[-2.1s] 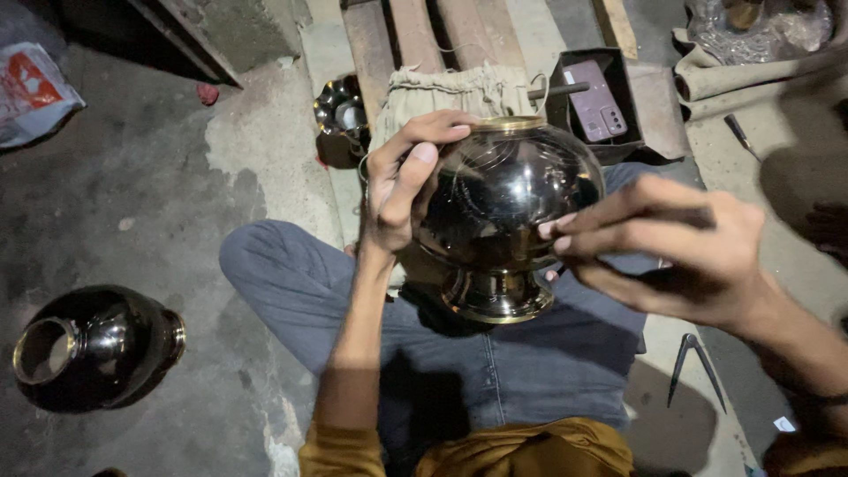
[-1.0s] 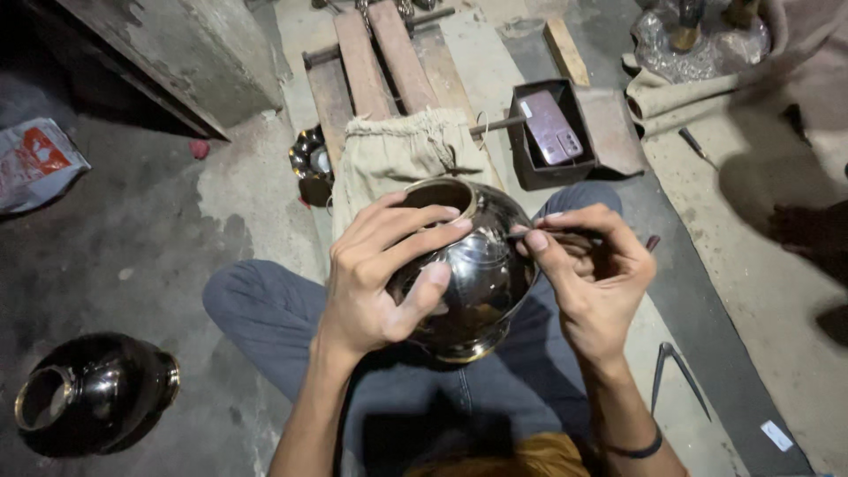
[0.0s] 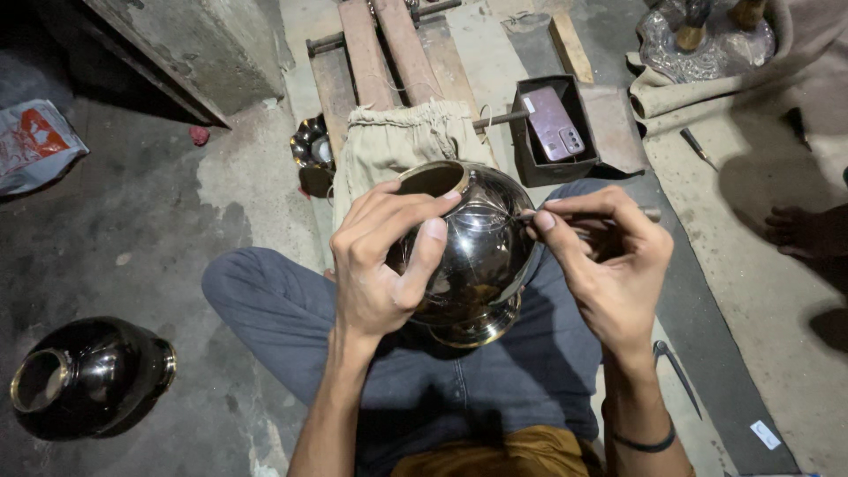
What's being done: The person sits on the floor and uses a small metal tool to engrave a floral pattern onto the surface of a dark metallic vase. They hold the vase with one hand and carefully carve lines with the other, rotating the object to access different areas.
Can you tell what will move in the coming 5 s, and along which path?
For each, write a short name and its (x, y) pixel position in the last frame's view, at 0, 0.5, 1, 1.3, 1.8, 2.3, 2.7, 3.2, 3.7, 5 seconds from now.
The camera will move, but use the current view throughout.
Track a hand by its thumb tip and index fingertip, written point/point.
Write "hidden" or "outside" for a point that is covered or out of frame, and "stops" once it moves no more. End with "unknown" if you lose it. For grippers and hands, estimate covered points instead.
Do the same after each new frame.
small metal engraving tool: (588, 216) (588, 208) (589, 217) (611, 215) (568, 243) (568, 236) (579, 242) (583, 235) (583, 246) (648, 235)
left hand: (441, 224)/(449, 199) (433, 214)/(444, 192) (424, 202)/(437, 184) (411, 205)/(428, 183) (390, 208)/(407, 188) (393, 207)/(410, 188) (401, 201)/(419, 186) stops
right hand: (544, 215)/(552, 205) (542, 206)/(551, 203) (547, 213)/(557, 210) (586, 203)/(591, 196) (536, 235)/(545, 224) (522, 228)/(533, 220) (528, 228)/(540, 226) (535, 221)/(547, 217) (534, 226)/(547, 230) (619, 227)/(628, 221)

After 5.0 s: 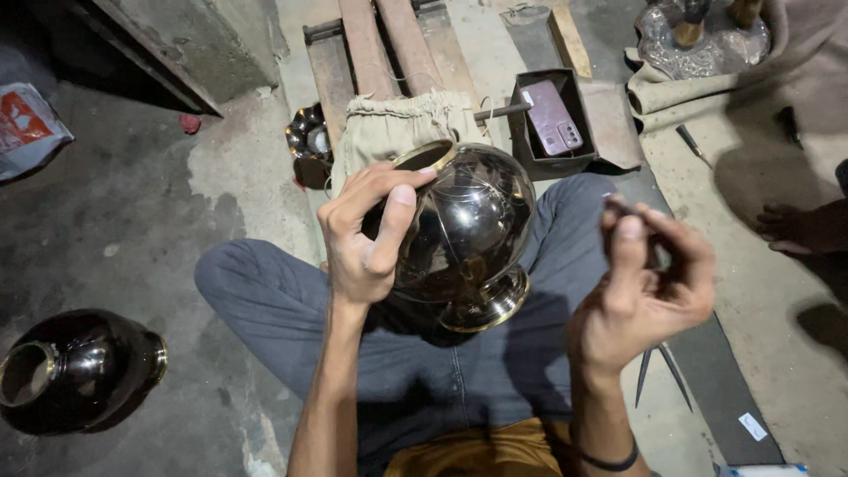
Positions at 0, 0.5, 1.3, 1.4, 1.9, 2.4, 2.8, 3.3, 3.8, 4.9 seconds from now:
small metal engraving tool: (649, 231) (571, 253) (570, 262) (571, 263) (570, 259) (575, 256) (574, 248) (571, 258) stops
left hand: (404, 190)/(421, 175) (404, 188)/(420, 172) (406, 185)/(424, 172) (407, 185)/(425, 173) (408, 180)/(426, 169) (411, 177)/(428, 165) (408, 178)/(427, 164) stops
right hand: (621, 222)/(630, 216) (533, 235)/(545, 231) (526, 240)/(540, 244) (526, 241)/(540, 245) (527, 241)/(541, 242) (530, 240)/(542, 242) (539, 234)/(550, 230) (526, 236)/(540, 240) stops

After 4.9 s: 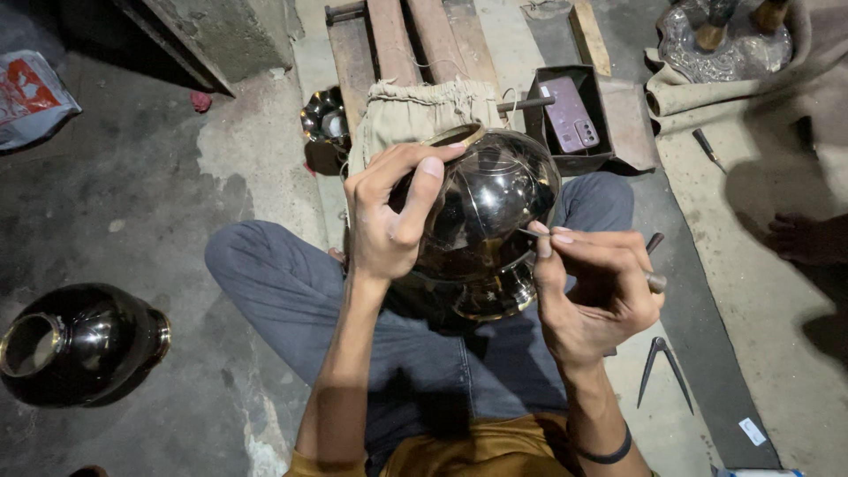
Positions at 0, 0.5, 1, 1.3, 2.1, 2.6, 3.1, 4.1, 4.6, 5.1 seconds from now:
dark metallic vase with gold rim: (482, 213) (480, 211) (480, 211) (480, 210) (479, 209) (479, 210) (482, 213) (491, 227) stops
small metal engraving tool: (592, 256) (581, 262) (573, 271) (567, 277) (557, 284) (556, 285) (609, 256) (588, 295) stops
left hand: (433, 162)/(451, 147) (428, 157)/(448, 142) (428, 155)/(447, 141) (428, 154)/(447, 141) (426, 153)/(447, 138) (426, 152)/(446, 136) (429, 165)/(447, 149) (436, 209)/(452, 190) stops
right hand: (544, 237)/(559, 239) (538, 242)/(552, 243) (530, 248)/(546, 251) (525, 253)/(539, 257) (513, 259)/(528, 263) (513, 260)/(527, 265) (581, 248)/(588, 244) (549, 275)/(566, 282) stops

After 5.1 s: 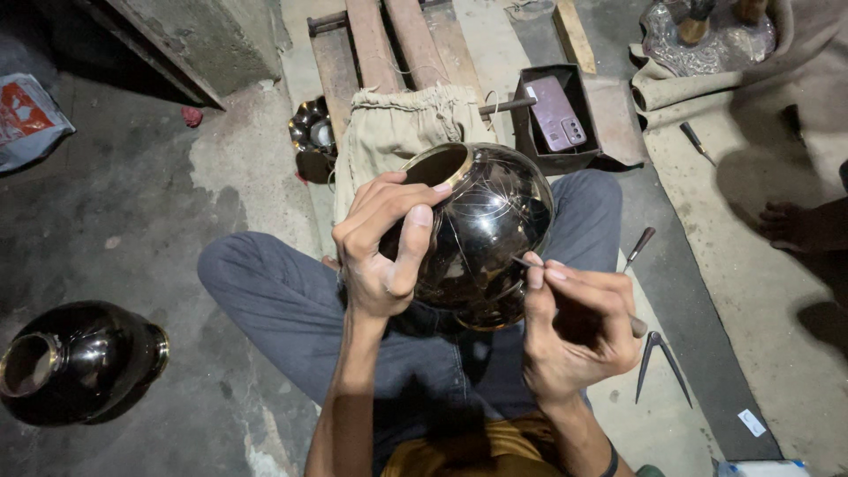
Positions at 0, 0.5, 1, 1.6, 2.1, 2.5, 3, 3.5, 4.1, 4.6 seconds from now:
small metal engraving tool: (579, 293) (574, 297) (582, 288) (601, 205) (605, 203) (607, 211) (606, 222) (604, 231) (600, 251) (596, 260)
right hand: (535, 269)/(553, 276) (533, 272)/(548, 279) (540, 266)/(557, 268) (543, 206)/(554, 193) (547, 211)/(559, 200) (549, 213)/(562, 210) (551, 213)/(564, 214) (549, 219)/(564, 215) (547, 231)/(563, 234) (544, 238)/(561, 243)

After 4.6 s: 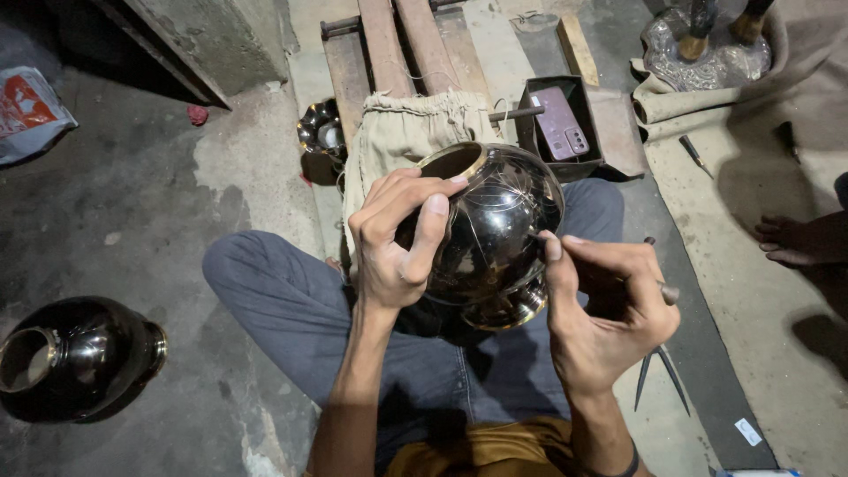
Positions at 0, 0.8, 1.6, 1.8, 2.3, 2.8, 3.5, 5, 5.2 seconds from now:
small metal engraving tool: (604, 265) (593, 279) (589, 277) (593, 267) (595, 261) (590, 268) (581, 273) (573, 274) (573, 275)
left hand: (438, 196)/(454, 182) (437, 194)/(453, 179) (438, 194)/(453, 176) (436, 189)/(451, 175) (437, 183)/(452, 167) (437, 179)/(453, 164) (434, 175)/(451, 160) (431, 168)/(451, 153) (431, 169)/(451, 153)
right hand: (553, 242)/(569, 248) (544, 253)/(562, 259) (541, 256)/(558, 259) (540, 248)/(557, 249) (540, 247)/(556, 248) (539, 249)/(554, 251) (534, 251)/(552, 256) (529, 250)/(547, 253) (528, 253)/(544, 257)

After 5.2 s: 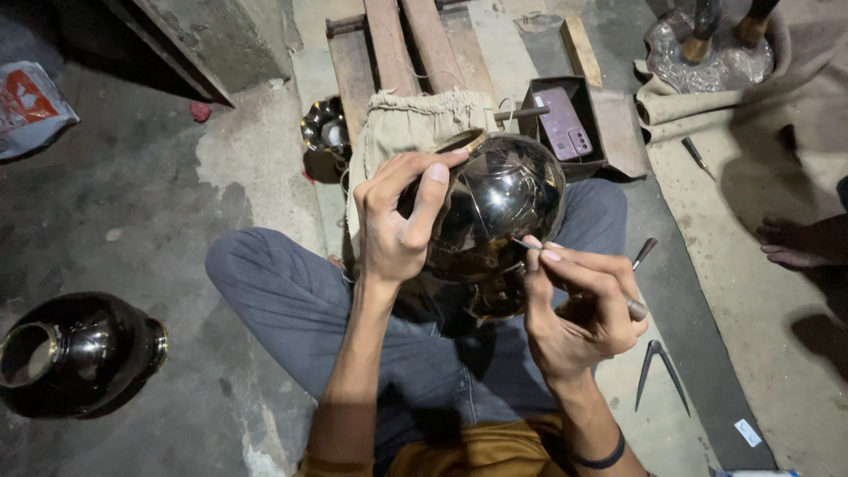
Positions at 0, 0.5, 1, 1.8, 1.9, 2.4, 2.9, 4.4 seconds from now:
small metal engraving tool: (578, 274) (573, 283) (570, 283) (564, 287) (566, 283) (562, 289) (563, 287) (599, 264)
left hand: (437, 167)/(457, 152) (439, 165)/(456, 151) (438, 162)/(456, 148) (436, 162)/(456, 147) (436, 162)/(456, 147) (436, 161)/(455, 146) (435, 162)/(455, 148) (425, 201)/(445, 182)
right hand: (532, 252)/(549, 257) (529, 255)/(545, 263) (526, 255)/(543, 262) (522, 257)/(535, 266) (523, 257)/(536, 265) (518, 259)/(531, 268) (517, 260)/(533, 268) (552, 242)/(567, 241)

